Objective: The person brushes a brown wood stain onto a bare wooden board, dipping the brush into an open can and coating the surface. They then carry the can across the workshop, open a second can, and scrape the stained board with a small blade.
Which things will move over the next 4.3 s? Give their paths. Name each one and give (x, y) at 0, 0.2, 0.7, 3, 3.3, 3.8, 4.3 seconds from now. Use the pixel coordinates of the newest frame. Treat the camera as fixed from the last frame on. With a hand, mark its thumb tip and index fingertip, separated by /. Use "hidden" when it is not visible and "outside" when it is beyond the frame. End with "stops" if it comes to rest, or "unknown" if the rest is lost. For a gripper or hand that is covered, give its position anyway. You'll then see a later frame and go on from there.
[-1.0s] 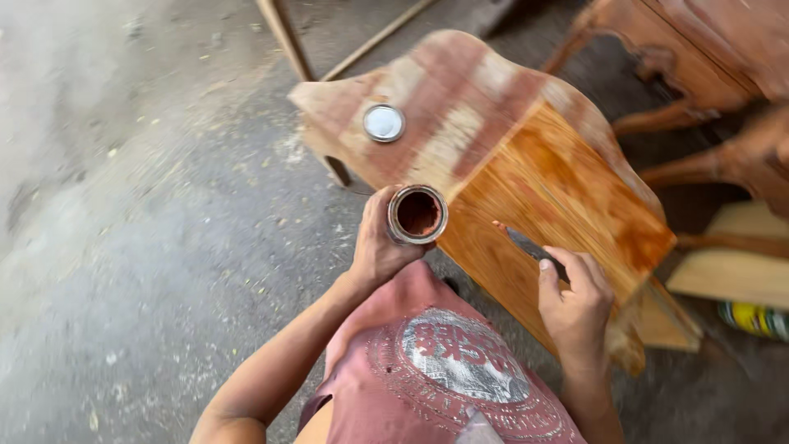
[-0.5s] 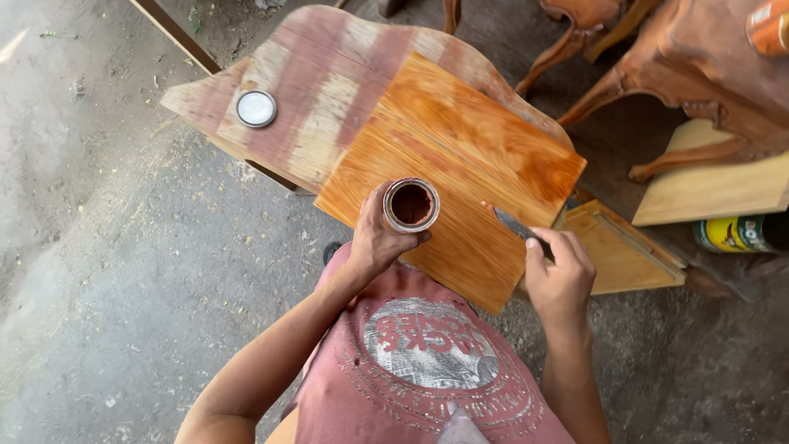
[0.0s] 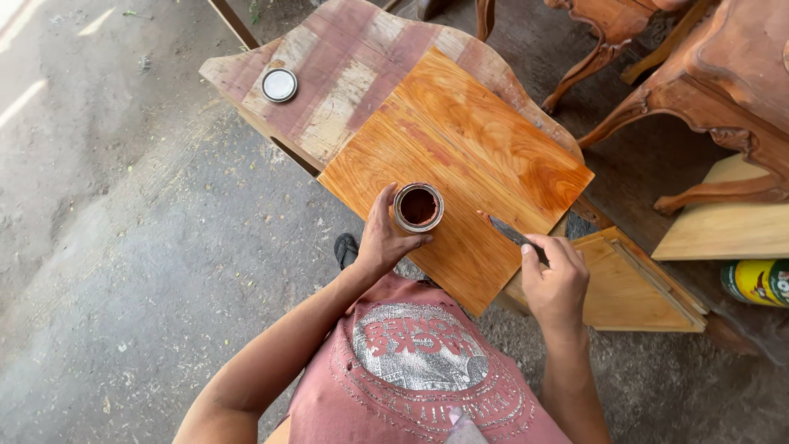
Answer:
open yellow can of brown wood stain: (418, 207) (421, 200) outside outside outside outside outside
small dark scraping blade: (514, 237) (496, 219) hidden (46, 413) (110, 385) (321, 307) (459, 267)
left hand: (428, 239)/(393, 186) (439, 224)/(421, 185) (23, 239)/outside outside outside outside outside/(217, 416)
right hand: (529, 252)/(531, 242) (497, 213)/(498, 203) (199, 137)/(194, 130) (73, 408)/(72, 392) (131, 383)/(122, 365) (347, 320)/(342, 305) (478, 284)/(475, 269)

